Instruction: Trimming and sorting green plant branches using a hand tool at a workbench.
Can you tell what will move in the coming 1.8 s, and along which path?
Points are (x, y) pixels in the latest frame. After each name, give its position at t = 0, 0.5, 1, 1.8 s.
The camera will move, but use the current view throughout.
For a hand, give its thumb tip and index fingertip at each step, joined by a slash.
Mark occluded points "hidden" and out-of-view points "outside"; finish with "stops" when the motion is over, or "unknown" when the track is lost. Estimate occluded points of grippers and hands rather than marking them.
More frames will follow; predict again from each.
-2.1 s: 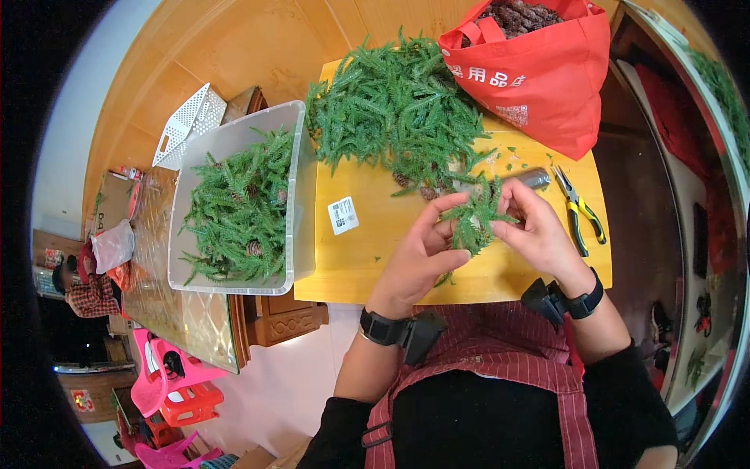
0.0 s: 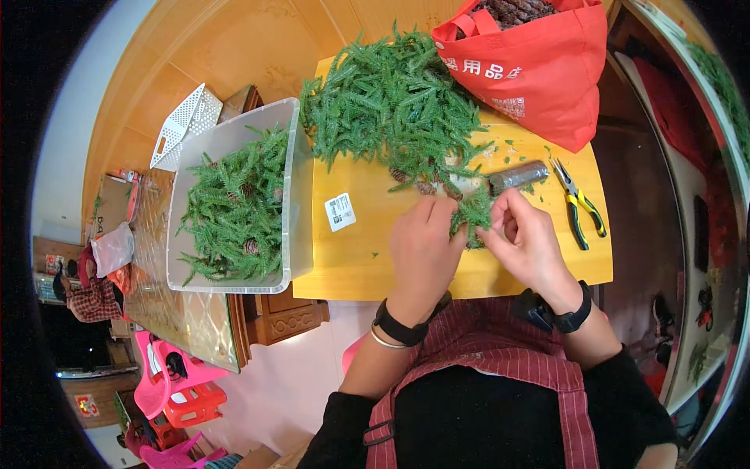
green artificial pine sprig: (472, 215) (475, 227) (469, 233) (430, 186)
left hand: (464, 226)/(456, 207) (457, 229)/(454, 225) (456, 237)/(453, 230) (456, 209)/(448, 188)
right hand: (484, 231)/(502, 219) (493, 228)/(508, 216) (483, 233)/(497, 223) (545, 211)/(530, 208)

